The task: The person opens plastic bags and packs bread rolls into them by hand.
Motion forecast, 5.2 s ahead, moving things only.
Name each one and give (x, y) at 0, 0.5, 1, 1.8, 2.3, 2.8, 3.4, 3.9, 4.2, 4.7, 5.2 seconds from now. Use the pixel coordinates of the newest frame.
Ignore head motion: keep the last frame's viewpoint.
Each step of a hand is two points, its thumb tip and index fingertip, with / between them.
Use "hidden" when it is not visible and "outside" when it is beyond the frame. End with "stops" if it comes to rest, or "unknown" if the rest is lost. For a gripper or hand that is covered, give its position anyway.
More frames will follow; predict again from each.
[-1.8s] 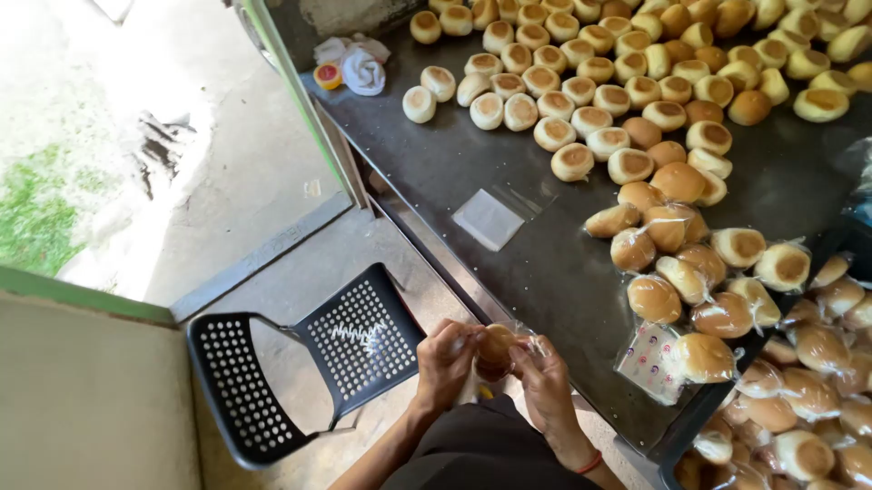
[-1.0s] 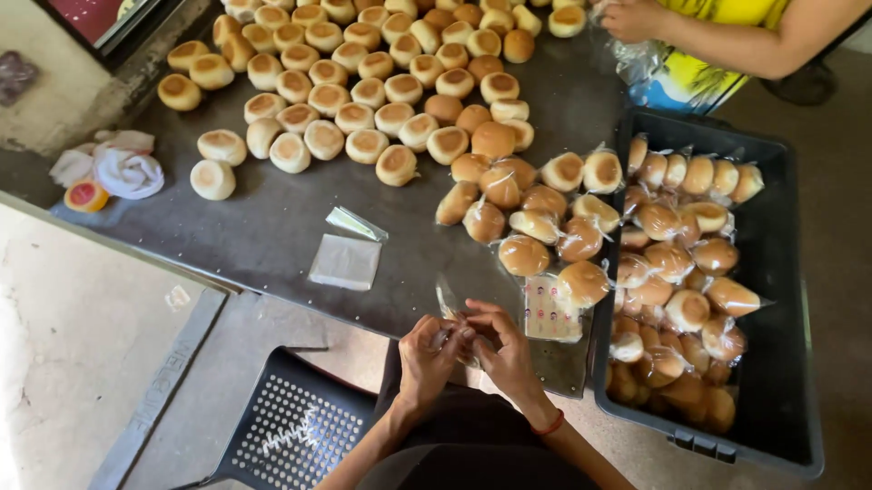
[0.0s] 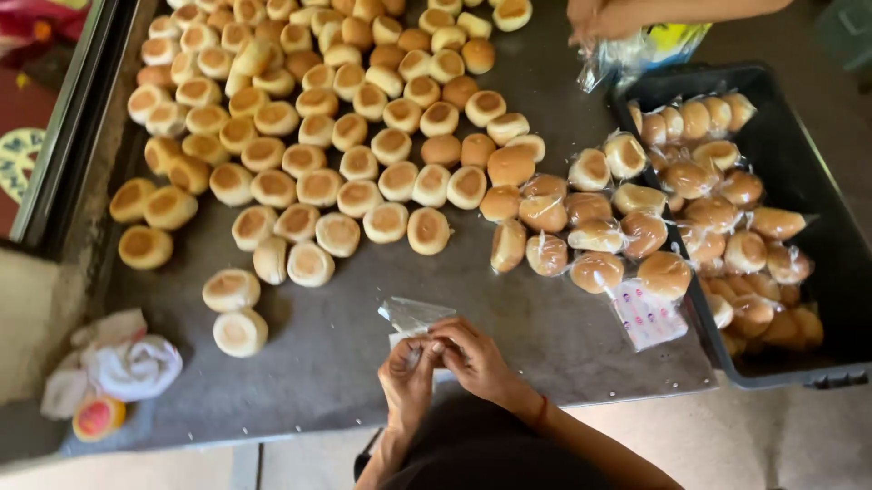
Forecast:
clear packet of biscuits: (433, 348) (445, 322) (433, 317) (461, 320) (467, 324) (457, 297) (464, 301) stops
round biscuit: hidden hidden hidden hidden hidden hidden hidden hidden hidden (481, 278) (463, 291)
bunch of clear plastic bags: (406, 327) (425, 300) (419, 302) (433, 341) (449, 312) (446, 313) (454, 319) (434, 328) (441, 327) (447, 338) (456, 346)
left hand: (437, 344)/(436, 342) (450, 314)/(441, 314) (429, 308)/(426, 306) (454, 317)/(454, 320) (467, 307)/(459, 303) (460, 293)/(456, 279) (461, 284)/(459, 275) (452, 298)/(464, 294) (459, 294)/(468, 291) (452, 285)/(446, 282) (477, 295)/(477, 289)
right hand: (441, 345)/(438, 331) (452, 313)/(455, 312) (440, 309)/(442, 307) (472, 300)/(475, 293) (484, 305)/(489, 300) (463, 314)/(466, 298) (465, 312)/(464, 309) (472, 300)/(476, 297) (475, 299)/(477, 291) (502, 287)/(506, 282) (497, 294)/(496, 290)

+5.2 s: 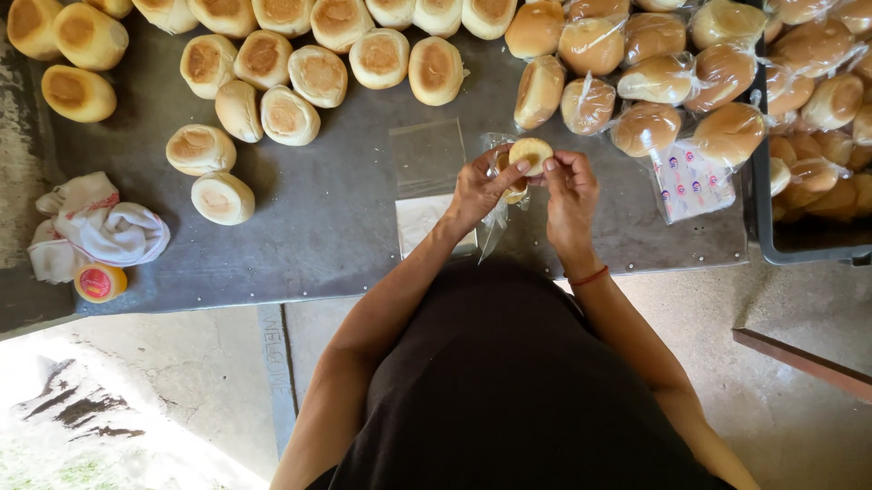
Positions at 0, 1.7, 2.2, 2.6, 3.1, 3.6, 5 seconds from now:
round biscuit: (507, 161) (485, 152) stops
bunch of clear plastic bags: (493, 222) (367, 455) (310, 306) (326, 284) (354, 222) (363, 169) (344, 178)
clear plastic bag: hidden hidden hidden hidden hidden (432, 154) (403, 148)
left hand: (524, 163)/(518, 149) (378, 440)/(390, 395) (336, 279)/(350, 275) (355, 275)/(369, 268) (359, 196)/(343, 141) (380, 147)/(367, 114) (375, 127)/(379, 124)

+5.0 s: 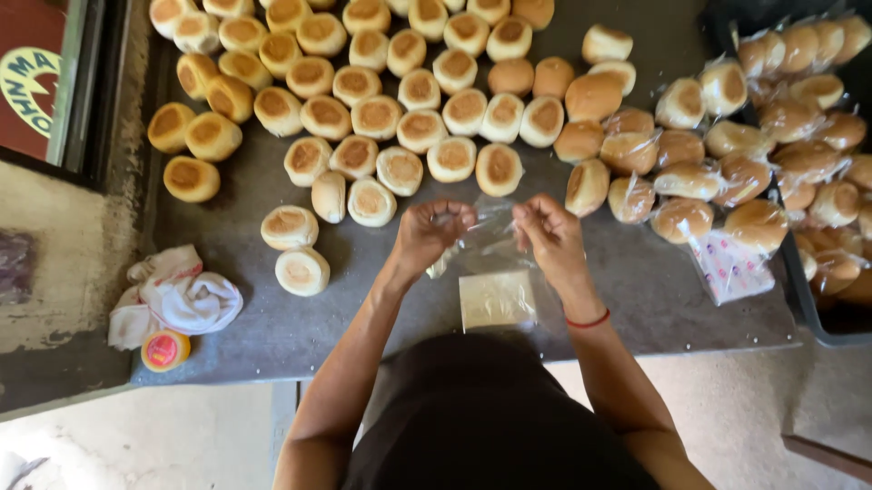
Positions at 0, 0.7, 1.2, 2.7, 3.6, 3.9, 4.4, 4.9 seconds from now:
bunch of clear plastic bags: (441, 253) (443, 280) (435, 287) (434, 297) (382, 328) (378, 323) hidden hidden
clear plastic bag: (493, 231) (462, 244) (469, 233) (433, 259) (388, 329) (394, 318) (398, 265) (387, 266)
bread roll: (499, 169) (499, 169) (499, 169) (499, 169) (480, 154) (473, 178) (420, 270) (383, 268)
left hand: (474, 214)/(474, 212) (449, 237)/(445, 230) (443, 251)/(439, 233) (435, 265)/(435, 256) (355, 337)/(367, 323) (354, 333)/(356, 313) (398, 289)/(382, 238) (425, 298)/(416, 249)
right hand: (518, 209)/(518, 222) (447, 259)/(468, 240) (490, 240)/(490, 236) (459, 258)/(465, 260) (472, 191)/(465, 147) (480, 171)/(492, 146) (433, 286)/(441, 235) (437, 271)/(434, 252)

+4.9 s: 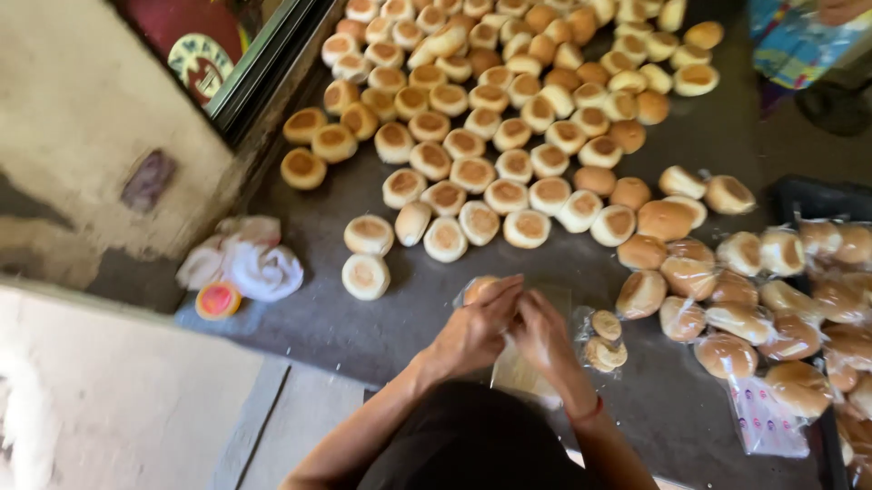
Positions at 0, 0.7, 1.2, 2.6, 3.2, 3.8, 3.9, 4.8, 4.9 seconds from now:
bunch of clear plastic bags: hidden hidden (475, 337) (563, 292) (574, 314) (537, 333) (534, 340) (511, 348) (509, 348)
clear plastic bag: (480, 293) (521, 276) (526, 294) (669, 222) stops
bread roll: (482, 291) (518, 274) (534, 291) (669, 222) stops
clear plastic bag: hidden hidden hidden hidden (592, 299) (589, 314) (585, 319) (539, 331) (536, 329)
left hand: (505, 331)/(519, 285) (504, 300)/(503, 292) (507, 307)/(517, 309) (578, 273)/(572, 235) (583, 293)/(582, 267) (575, 302)/(587, 287) (566, 301)/(569, 302) (535, 298)/(534, 286) (529, 300)/(529, 288)
right hand: (509, 319)/(513, 301) (557, 304)/(553, 300) (520, 325)/(521, 320) (620, 307)/(626, 293) (621, 285)/(610, 284) (628, 282)/(618, 292) (621, 288)/(614, 296) (541, 311)/(553, 301) (555, 304)/(561, 300)

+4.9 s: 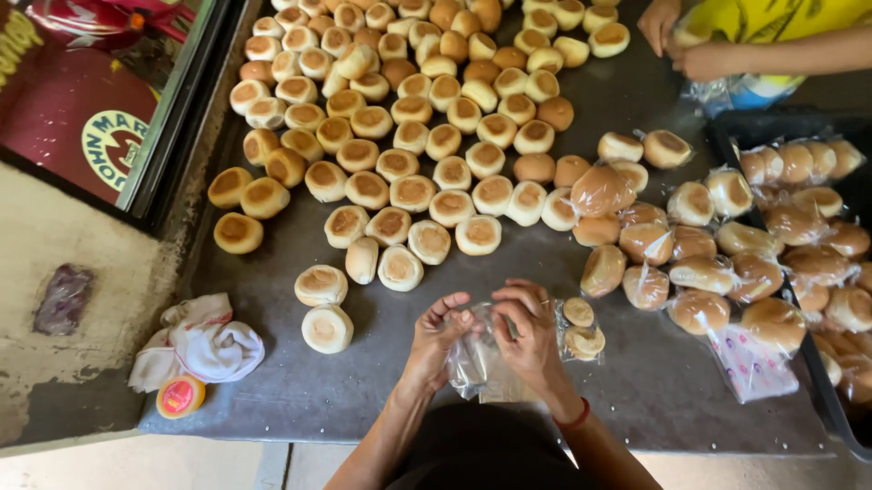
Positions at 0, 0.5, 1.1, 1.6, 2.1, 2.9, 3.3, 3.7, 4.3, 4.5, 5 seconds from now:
bunch of clear plastic bags: (465, 367) (426, 373) (357, 377) (395, 385) (372, 377) (387, 358) (406, 339) (423, 374) (383, 347) (369, 337) (404, 362)
bread roll: (478, 235) (466, 241) (456, 253) (482, 270) (460, 268) (430, 316) (455, 314) (448, 316) (426, 320) (406, 309) (441, 313)
bread roll: (451, 208) (451, 208) (451, 273) (461, 232) (459, 243) stops
clear plastic bag: (484, 343) (439, 345) (406, 360) (419, 368) (402, 367) (413, 359) (426, 331) (436, 344) (434, 312) (415, 305) (450, 310)
left hand: (471, 315)/(470, 301) (422, 343)/(434, 326) (403, 354)/(405, 332) (412, 357)/(409, 334) (398, 352)/(392, 330) (426, 335)/(414, 300) (397, 339)/(408, 306) (422, 340)/(421, 292) (419, 329)/(419, 282) (432, 336)/(434, 284) (410, 329)/(428, 301)
right hand: (494, 314)/(497, 310) (463, 273)/(460, 234) (496, 256)/(482, 238) (446, 276)/(440, 239) (451, 284)/(461, 242) (455, 309)/(443, 282) (482, 318)/(467, 283) (456, 332)/(473, 280) (450, 338)/(445, 296) (454, 331)/(451, 292) (479, 317)/(478, 300)

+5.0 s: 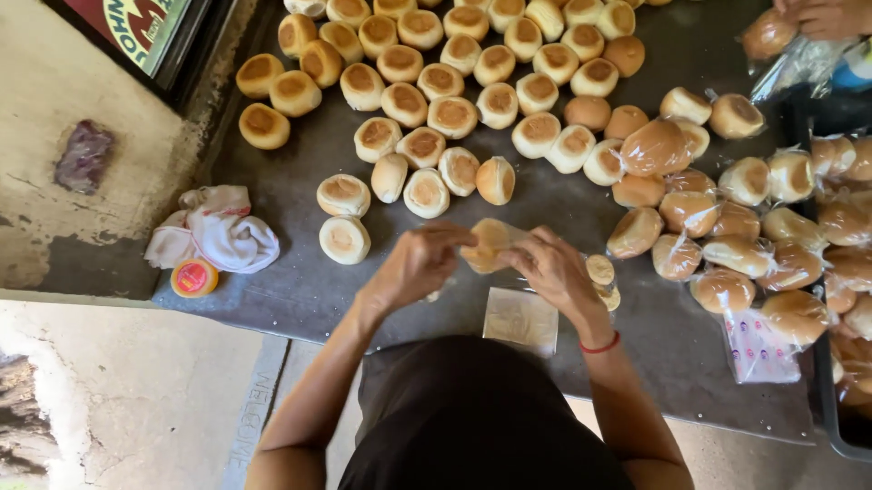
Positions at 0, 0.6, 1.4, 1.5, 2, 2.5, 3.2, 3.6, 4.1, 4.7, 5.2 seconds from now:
bunch of clear plastic bags: (436, 289) (417, 288) (483, 264) (448, 238) (446, 237) (463, 256) (487, 284) (499, 260) (511, 264) (482, 281) (484, 286)
bread roll: (488, 245) (526, 274) (548, 269) (549, 269) (536, 260) (543, 282) (519, 265) (579, 212) (588, 215) stops
clear plastic bag: (488, 245) (534, 276) (551, 270) (549, 269) (536, 260) (543, 279) (519, 262) (579, 212) (588, 215) stops
left hand: (446, 257)/(471, 231) (494, 318)/(501, 256) (534, 263)/(540, 242) (523, 261)/(526, 259) (527, 224)/(522, 220) (540, 253)/(537, 242) (518, 241)/(515, 240) (503, 231)/(492, 186) (518, 230)/(519, 225) (504, 238)/(499, 245) (502, 238)/(497, 245)
right hand: (514, 257)/(516, 239) (591, 267)/(587, 267) (574, 274)/(576, 276) (574, 268)/(573, 274) (578, 243)/(580, 244) (550, 234)/(546, 231) (529, 253)/(531, 247) (588, 227)/(584, 226) (546, 238)/(541, 238) (549, 229)/(551, 241) (536, 230)/(541, 237)

